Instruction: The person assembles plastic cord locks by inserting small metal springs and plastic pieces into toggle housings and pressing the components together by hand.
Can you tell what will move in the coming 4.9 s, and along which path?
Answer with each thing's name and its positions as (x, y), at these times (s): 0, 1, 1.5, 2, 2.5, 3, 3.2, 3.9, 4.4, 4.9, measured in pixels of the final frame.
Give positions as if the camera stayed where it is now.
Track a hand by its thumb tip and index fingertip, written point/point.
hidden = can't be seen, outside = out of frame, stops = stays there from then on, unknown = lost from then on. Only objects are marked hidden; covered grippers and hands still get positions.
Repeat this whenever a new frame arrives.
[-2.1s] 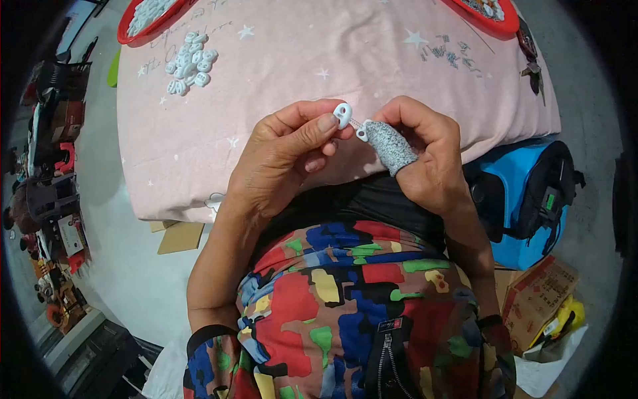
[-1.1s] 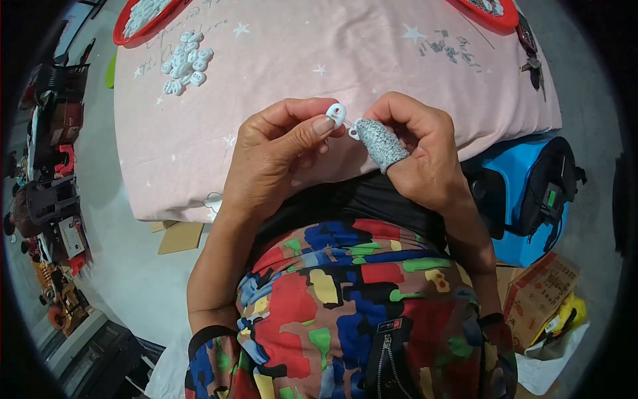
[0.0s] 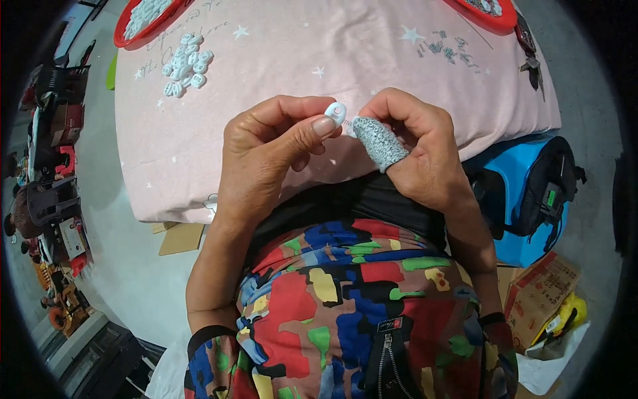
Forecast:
white oval toggle housing: (336, 114) (341, 111) (339, 113) (348, 122) (355, 125) (352, 129) (352, 134) (352, 139) (346, 120) (349, 94)
small white plastic plunger: (354, 129) (348, 123) (346, 126) (350, 135) (357, 136) (355, 141) (355, 145) (354, 150) (347, 136) (340, 125)
left hand: (328, 122)/(330, 107) (330, 120)/(333, 104) (328, 114)/(332, 105) (333, 116)/(342, 124) (342, 123)/(350, 135) (340, 129)/(348, 142) (337, 133)/(341, 146) (343, 138)/(347, 156) (346, 139)/(345, 140) (336, 129)/(336, 130)
right hand: (361, 135)/(363, 129) (365, 129)/(352, 120) (359, 139)/(350, 104) (355, 142)/(349, 108) (367, 135)/(354, 104) (364, 141)/(349, 108) (368, 144)/(349, 108) (376, 150)/(355, 132) (378, 139)/(355, 118) (369, 107)/(356, 94)

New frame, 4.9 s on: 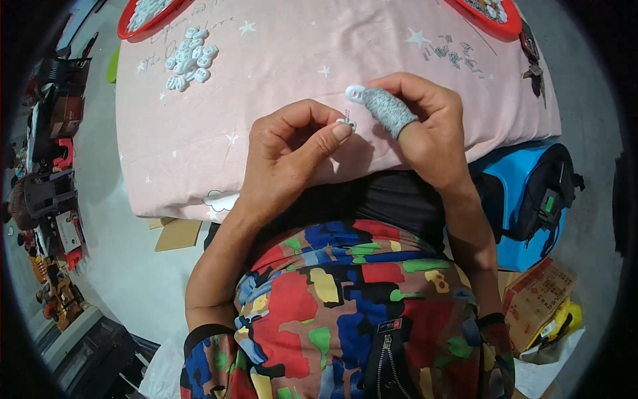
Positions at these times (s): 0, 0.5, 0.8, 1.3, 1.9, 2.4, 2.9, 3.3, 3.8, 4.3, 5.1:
white oval toggle housing: (356, 94) (360, 84) (360, 84) (360, 84) (360, 84) (363, 86) (364, 103) (354, 114) (349, 118) (356, 116) (350, 110)
small white plastic plunger: (346, 125) (342, 129) (342, 135) (344, 125) (337, 124) (335, 120) (334, 117) (334, 120) (331, 123) (343, 127) (341, 116)
small metal spring: (347, 116) (344, 121) (346, 133) (348, 127) hidden hidden hidden hidden hidden hidden hidden
left hand: (342, 128)/(341, 129) (338, 133)/(338, 137) (343, 139)/(341, 142) (338, 119)/(342, 127) (338, 126)/(338, 131) (326, 116)/(325, 127) (343, 122)/(343, 127) (341, 123)/(339, 126) (336, 127)/(335, 128) (339, 131)/(343, 125) (332, 119)/(342, 118)
right hand: (375, 108)/(363, 94) (377, 112)/(361, 89) (361, 133)/(350, 120) (363, 123)/(359, 108) (356, 130)/(356, 119) (383, 92)/(373, 75) (375, 112)/(363, 103) (362, 123)/(348, 109) (364, 131)/(351, 112) (372, 126)/(359, 112) (379, 126)/(355, 107)

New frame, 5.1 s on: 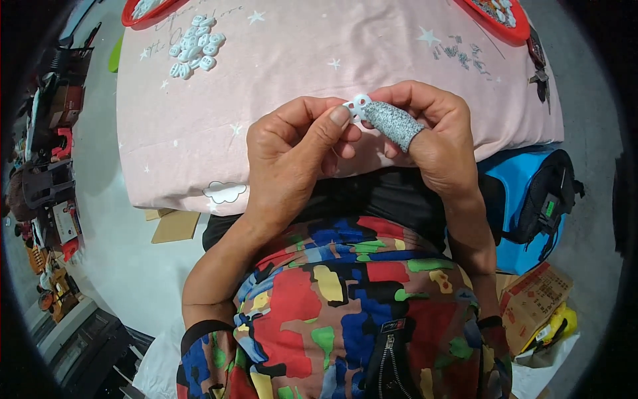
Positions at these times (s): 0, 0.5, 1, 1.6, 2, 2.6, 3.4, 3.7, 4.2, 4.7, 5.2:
white oval toggle housing: (363, 104) (359, 100) (365, 100) (369, 106) (367, 115) (372, 111) (362, 112) (363, 114) (355, 111) (347, 109) (339, 106)
left hand: (343, 112)/(352, 111) (345, 106)/(353, 108) (344, 99)/(356, 104) (351, 103)/(358, 110) (352, 109)/(355, 118) (359, 112)/(360, 123) (350, 105)/(353, 119) (350, 107)/(353, 120) (341, 108)/(346, 119) (340, 117)/(346, 126) (319, 101)/(326, 112)
right hand: (389, 121)/(366, 101) (375, 114)/(361, 97) (371, 122)/(372, 88) (374, 125)/(370, 83) (383, 128)/(368, 93) (382, 130)/(367, 86) (383, 124)/(381, 106) (386, 125)/(383, 108) (380, 124)/(378, 107) (382, 130)/(379, 117) (367, 119)/(352, 90)

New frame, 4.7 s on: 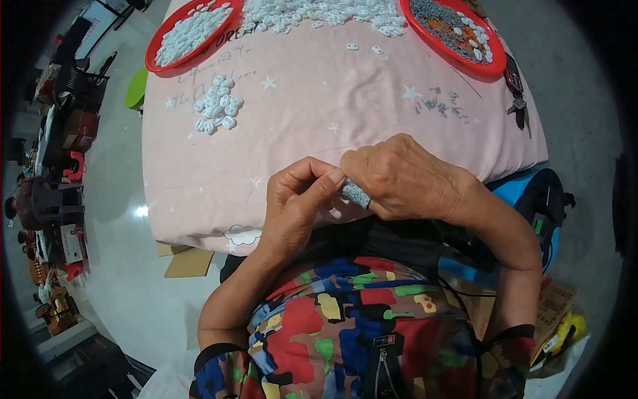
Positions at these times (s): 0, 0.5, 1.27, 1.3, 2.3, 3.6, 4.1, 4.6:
white oval toggle housing: (342, 169) (336, 167) (230, 121) (227, 119) (212, 121) stops
left hand: (337, 174)/(343, 180) (321, 163)/(327, 170) (228, 121)/(231, 131) (226, 119)/(228, 129) (230, 136)/(221, 112) (273, 213)/(274, 198) (314, 246)/(320, 219) (348, 243)/(346, 220)
right hand: (372, 181)/(368, 171) (359, 174)/(346, 152) (478, 295)/(482, 264) (500, 351)/(531, 345) (472, 337)/(487, 330) (461, 109)/(457, 90) (468, 111)/(464, 88) (449, 113)/(436, 92)

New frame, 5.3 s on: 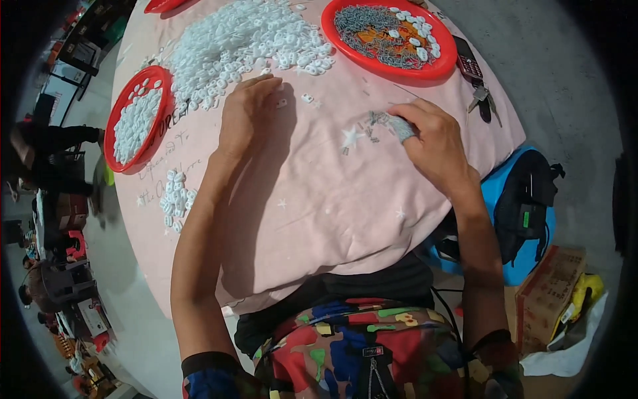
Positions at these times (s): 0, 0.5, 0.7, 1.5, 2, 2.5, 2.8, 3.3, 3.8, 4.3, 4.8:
small white plastic plunger: hidden hidden hidden hidden hidden hidden hidden hidden (294, 166) (294, 186) (307, 188)
white oval toggle housing: hidden (269, 95) (283, 125) stops
white oval toggle housing: hidden (261, 112) (273, 123) stops
left hand: (276, 96)/(277, 78) (250, 106)/(252, 90) (239, 110)/(238, 97) (285, 107)/(283, 97) (276, 110)/(278, 99) (275, 116)/(273, 106) (281, 117)/(281, 110) (285, 108)/(285, 99) (290, 169)/(295, 158) (290, 192)/(293, 179) (306, 194)/(309, 186)
right hand: (411, 127)/(397, 108) (370, 149)/(361, 138) (368, 152)/(357, 142) (396, 158)/(388, 147) (392, 132)/(380, 120) (391, 133)/(389, 124) (403, 136)/(398, 126) (401, 138)/(399, 129) (402, 150)/(392, 141) (374, 166)/(363, 155) (363, 175)/(354, 165)

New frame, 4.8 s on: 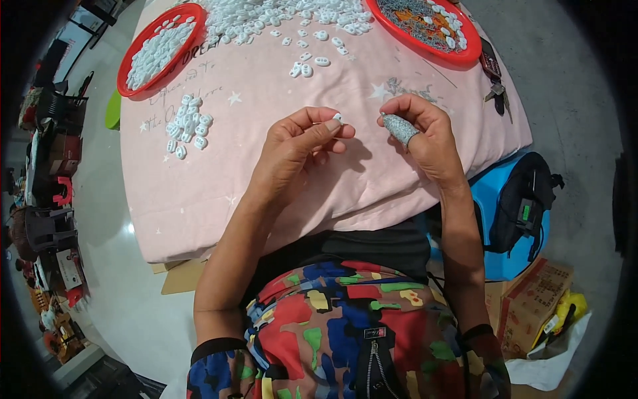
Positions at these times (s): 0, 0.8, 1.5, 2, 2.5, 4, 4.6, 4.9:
small white plastic plunger: (337, 119) (333, 131) (330, 133) (333, 135) hidden (334, 138) stops
left hand: (336, 123)/(338, 119) (326, 130)/(331, 128) stops
right hand: (390, 122)/(383, 111) (406, 111)/(398, 100) (418, 106)/(408, 92) (409, 93)/(401, 84) (426, 101)/(419, 89) (425, 118)/(407, 101) (430, 117)/(429, 107) (422, 116)/(413, 105)

